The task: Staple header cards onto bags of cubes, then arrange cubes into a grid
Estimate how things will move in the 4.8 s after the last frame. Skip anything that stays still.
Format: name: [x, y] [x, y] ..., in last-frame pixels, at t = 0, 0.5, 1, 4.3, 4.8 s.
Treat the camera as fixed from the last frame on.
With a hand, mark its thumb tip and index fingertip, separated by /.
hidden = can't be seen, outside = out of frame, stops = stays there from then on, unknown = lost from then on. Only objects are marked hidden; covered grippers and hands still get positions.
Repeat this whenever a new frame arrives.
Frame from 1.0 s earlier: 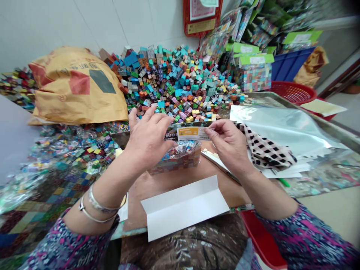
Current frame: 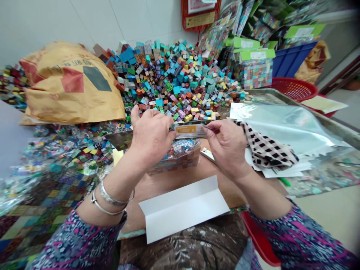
left hand: [175, 131]/[172, 130] [181, 134]/[175, 130] [184, 127]/[176, 131] [193, 193]/[185, 173] [193, 195]/[185, 174]
right hand: [205, 129]/[206, 130] [193, 134]/[201, 118] [199, 121]/[199, 123] unknown

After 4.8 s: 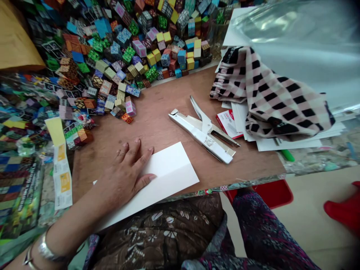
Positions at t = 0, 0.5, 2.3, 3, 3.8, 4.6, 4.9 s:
folded Module World header card, white inside: [147, 184] [147, 184] [126, 257] [128, 204] stops

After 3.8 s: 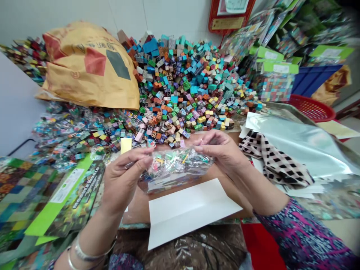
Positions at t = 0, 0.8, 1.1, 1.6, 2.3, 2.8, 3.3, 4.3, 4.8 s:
clear bag of colourful cubes: [175, 167] [177, 164] [180, 164] [178, 169] [173, 173] [183, 169] [181, 169] [185, 167] [186, 168]
left hand: [149, 158]/[148, 162] [144, 158]/[146, 156] [145, 150]/[146, 150] [163, 180]/[152, 152] [162, 175]/[154, 157] [160, 175]/[148, 159] [147, 165]/[152, 163] [147, 166]/[153, 165] [141, 155]/[156, 159]
right hand: [196, 150]/[204, 144] [205, 145]/[205, 137] [212, 138]/[213, 138] [219, 188]/[234, 179] [188, 185]/[185, 169] [146, 166]/[145, 169] [145, 160]/[145, 163] [123, 151]/[137, 156] [238, 204]/[232, 198]

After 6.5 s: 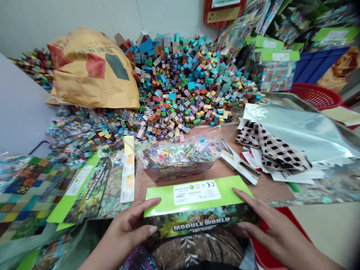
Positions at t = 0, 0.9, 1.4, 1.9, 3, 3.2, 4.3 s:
folded Module World header card, white inside: [199, 207] [185, 138] [181, 141] [181, 139] [175, 138] stops
left hand: [156, 227]/[159, 202] [138, 151]/[137, 125] [149, 155]/[147, 136] unknown
right hand: [244, 221]/[233, 191] [230, 132]/[227, 120] [220, 138]/[217, 121] [214, 134]/[219, 132] [204, 136]/[208, 135] unknown

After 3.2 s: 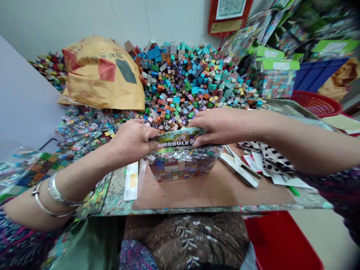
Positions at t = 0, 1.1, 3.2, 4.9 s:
clear bag of colourful cubes: [183, 162] [183, 161] [182, 163] [170, 168]
silver plier stapler: [239, 167] [239, 167] [305, 156] [152, 94]
left hand: [158, 145]/[147, 149] [154, 153]/[153, 143] [155, 153]/[152, 147] [148, 152]/[144, 153]

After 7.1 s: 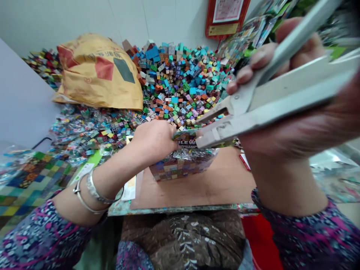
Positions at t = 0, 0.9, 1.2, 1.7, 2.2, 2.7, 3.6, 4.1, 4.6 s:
folded Module World header card, white inside: [186, 140] [185, 140] [184, 140] [182, 139] [183, 140] [180, 138] [173, 139] stops
silver plier stapler: [270, 101] [199, 96] [203, 92] [207, 101] [329, 130] [340, 140] [261, 96] [254, 90] [249, 88]
left hand: [178, 145]/[171, 143] [177, 144]/[170, 142] [176, 144]/[170, 142] [177, 143]/[170, 142] [214, 143]/[201, 130] [213, 133]/[209, 132] [206, 136]/[208, 134] [203, 134]/[208, 126] [202, 133]/[208, 123]

